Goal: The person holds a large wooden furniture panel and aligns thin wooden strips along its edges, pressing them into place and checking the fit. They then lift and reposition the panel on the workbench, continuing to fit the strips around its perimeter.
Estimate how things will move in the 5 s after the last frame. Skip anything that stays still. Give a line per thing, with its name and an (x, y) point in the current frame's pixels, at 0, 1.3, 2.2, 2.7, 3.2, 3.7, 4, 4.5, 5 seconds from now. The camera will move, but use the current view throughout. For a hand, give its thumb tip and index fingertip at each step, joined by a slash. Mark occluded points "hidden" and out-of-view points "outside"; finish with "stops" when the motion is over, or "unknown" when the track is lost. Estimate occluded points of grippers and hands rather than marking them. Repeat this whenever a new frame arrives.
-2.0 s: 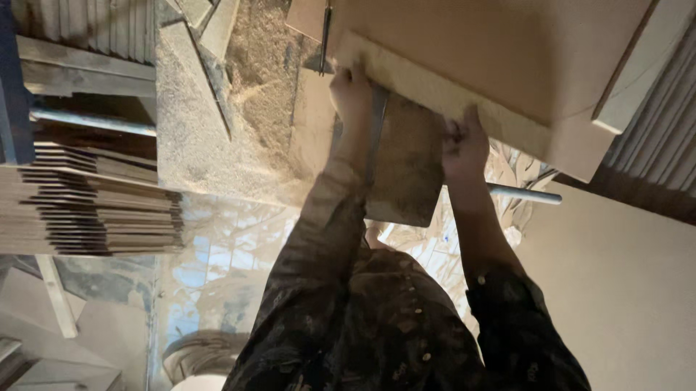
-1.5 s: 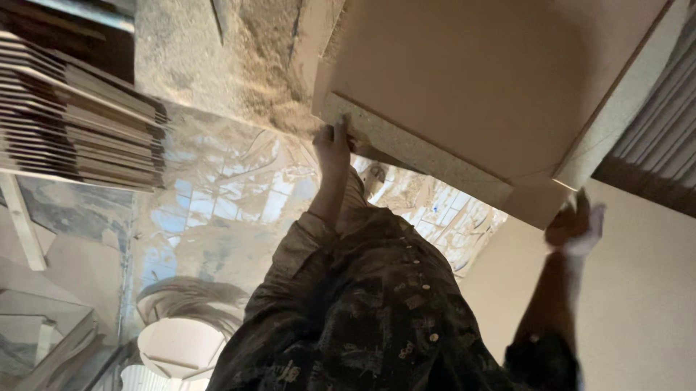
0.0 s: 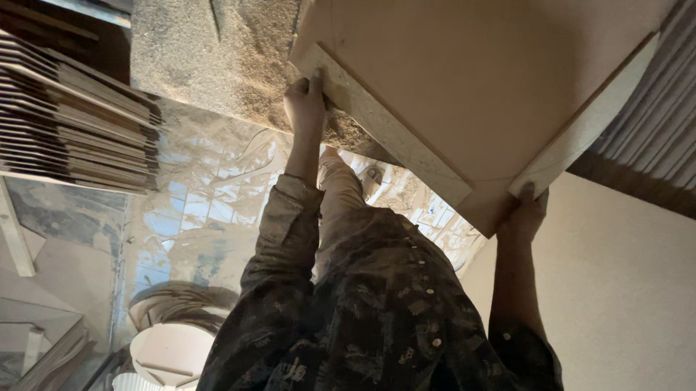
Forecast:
wooden panel with edge strips: (473, 74) (483, 44) (479, 63) (475, 72) (472, 57) (498, 26) (489, 61) (494, 60) (496, 54)
left hand: (319, 73)/(323, 98) (368, 33)/(359, 44) (347, 53)/(346, 77) (337, 37)/(332, 59) (352, 74)/(345, 92) (363, 7)/(354, 30) (345, 62)/(338, 79) (342, 95)/(332, 102) (329, 46)/(326, 47)
right hand: (531, 185)/(537, 171) (506, 159)/(515, 144) (518, 161)/(517, 148) (490, 170)/(486, 160) (475, 169)/(471, 163) (483, 139)/(478, 138) (457, 178)/(455, 172) (447, 162)/(448, 164) (443, 148)/(433, 147)

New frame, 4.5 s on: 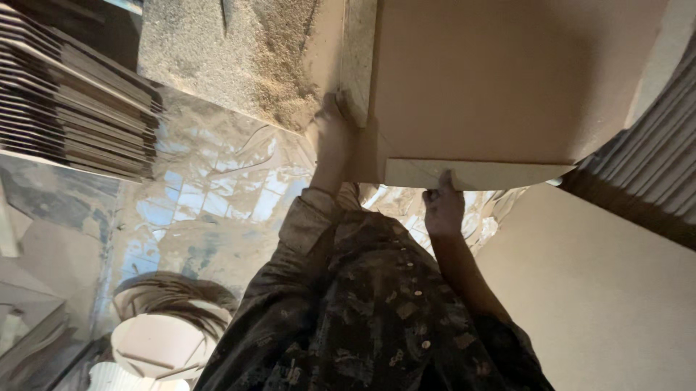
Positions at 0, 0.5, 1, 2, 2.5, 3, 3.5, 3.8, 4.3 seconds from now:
wooden panel with edge strips: (500, 76) (503, 70) (494, 73) (487, 53) (497, 32) (522, 8) (532, 17) (496, 63) (484, 66)
left hand: (348, 98)/(337, 104) (339, 49)/(336, 50) (324, 53)/(317, 67) (353, 118)/(355, 130) (363, 74)/(358, 97) outside/(388, 14) outside/(380, 32) (354, 97)/(356, 112) (342, 81)/(346, 102)
right hand: (447, 172)/(448, 174) (443, 158)/(433, 156) (468, 171)/(455, 170) (431, 161)/(422, 164) (446, 128)/(436, 123) (471, 53)/(460, 52) (466, 83)/(480, 64) (556, 147)/(541, 133) (536, 156)/(532, 157)

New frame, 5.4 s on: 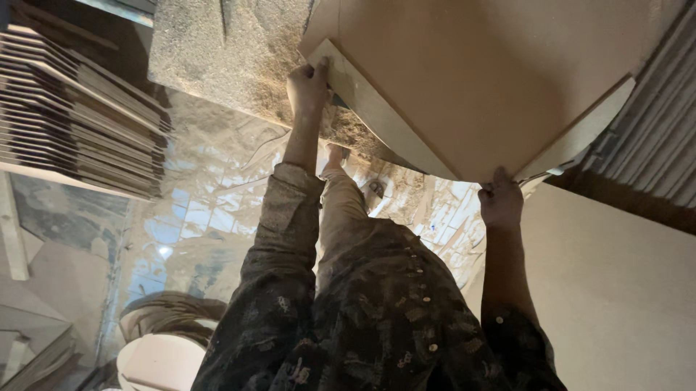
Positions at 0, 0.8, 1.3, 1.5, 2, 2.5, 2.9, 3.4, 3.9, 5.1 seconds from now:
wooden panel with edge strips: (473, 67) (476, 57) (485, 22) (494, 16) (480, 65) (478, 67) (482, 58) (478, 52) (501, 26) (484, 64)
left hand: (325, 57)/(327, 76) (367, 73)/(361, 79) outside/(374, 13) outside (360, 69)/(354, 76) (353, 70)/(348, 89) (360, 68)/(354, 71) (363, 59)/(357, 69) (382, 3)/(372, 26) (367, 82)/(362, 103)
right hand: (505, 168)/(502, 168) (488, 149)/(488, 151) (506, 106)/(502, 108) (514, 88)/(510, 91) (541, 144)/(529, 146) (520, 158)/(518, 156) (509, 158)/(499, 164) (491, 158)/(481, 164) (504, 120)/(493, 127) (462, 165)/(461, 165)

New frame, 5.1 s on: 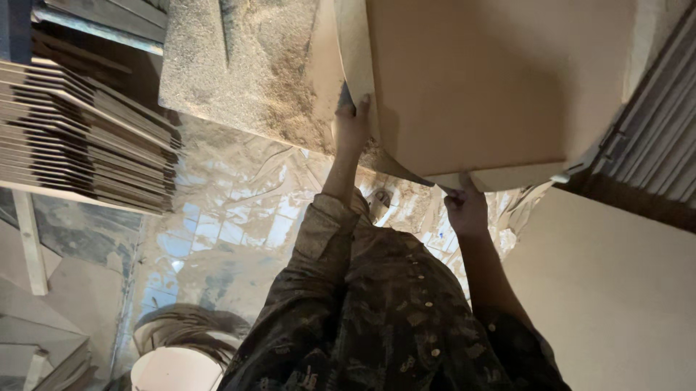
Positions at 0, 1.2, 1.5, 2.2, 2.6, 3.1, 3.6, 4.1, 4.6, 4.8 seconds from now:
wooden panel with edge strips: (484, 76) (495, 68) (500, 67) (493, 59) (490, 60) (500, 39) (489, 128) (478, 245) outside outside
left hand: (368, 97)/(364, 117) (358, 51)/(355, 72) (359, 63)/(361, 81) (354, 49)/(352, 74) (350, 54)/(347, 77) (358, 13)/(352, 27) (366, 149)/(354, 167) (380, 183)/(398, 177) (445, 358)/(443, 342) (408, 354)/(406, 335)
right hand: (465, 175)/(465, 175) (426, 186)/(436, 152) (437, 156)/(428, 151) (405, 176)/(411, 157) (402, 170)/(400, 156) (394, 131)/(375, 133) (439, 229)/(423, 223) (401, 298)/(388, 287) outside/(368, 390) outside

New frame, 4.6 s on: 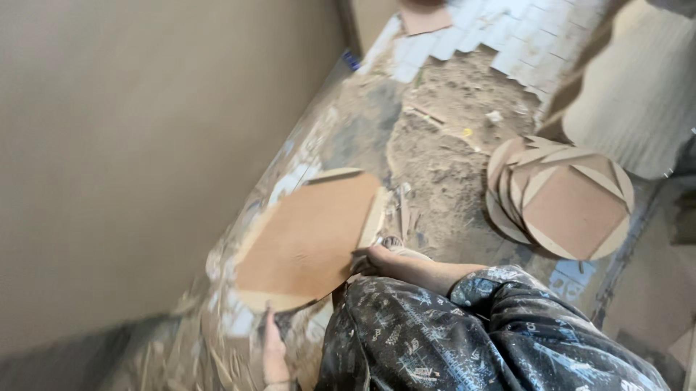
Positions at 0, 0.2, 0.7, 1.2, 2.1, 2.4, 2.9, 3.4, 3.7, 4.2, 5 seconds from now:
wooden panel with edge strips: (310, 239) (397, 183) (493, 46) outside outside hidden hidden hidden hidden hidden hidden
left hand: (268, 298)/(271, 295) (307, 270)/(308, 279) (304, 164)/(299, 171) (281, 25)/(275, 33) (367, 88)/(365, 106) (424, 186)/(433, 195) (494, 206)/(496, 203) (558, 276)/(557, 268) (548, 253)/(548, 269) (666, 298)/(654, 291) (632, 295)/(632, 289)
right hand: (351, 250)/(350, 259) (392, 205)/(390, 213) (489, 62)/(485, 68) outside outside/(376, 3) (359, 52)/(364, 53) (349, 196)/(341, 191) outside outside outside outside

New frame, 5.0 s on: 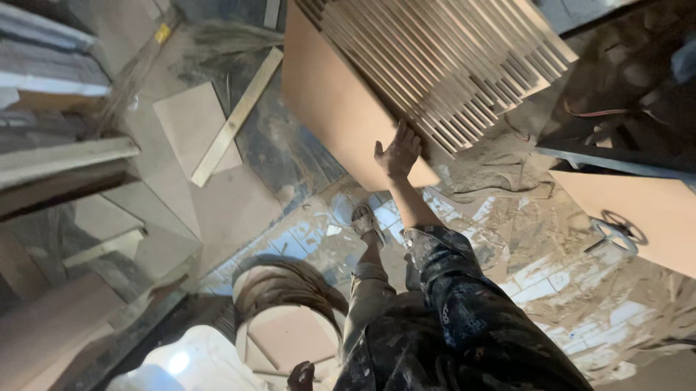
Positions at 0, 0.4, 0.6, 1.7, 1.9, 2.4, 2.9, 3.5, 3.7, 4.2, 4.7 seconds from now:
square wooden panel with edge strips: (346, 109) (336, 132) (337, 135) outside outside outside outside outside outside outside outside
left hand: (314, 349)/(307, 344) (279, 327)/(271, 321) (270, 283)/(263, 277) outside outside (663, 353)/(639, 358) outside outside outside outside outside
right hand: (374, 138)/(407, 107) (367, 174)/(375, 160) (392, 213)/(398, 201) outside outside outside outside outside outside outside outside

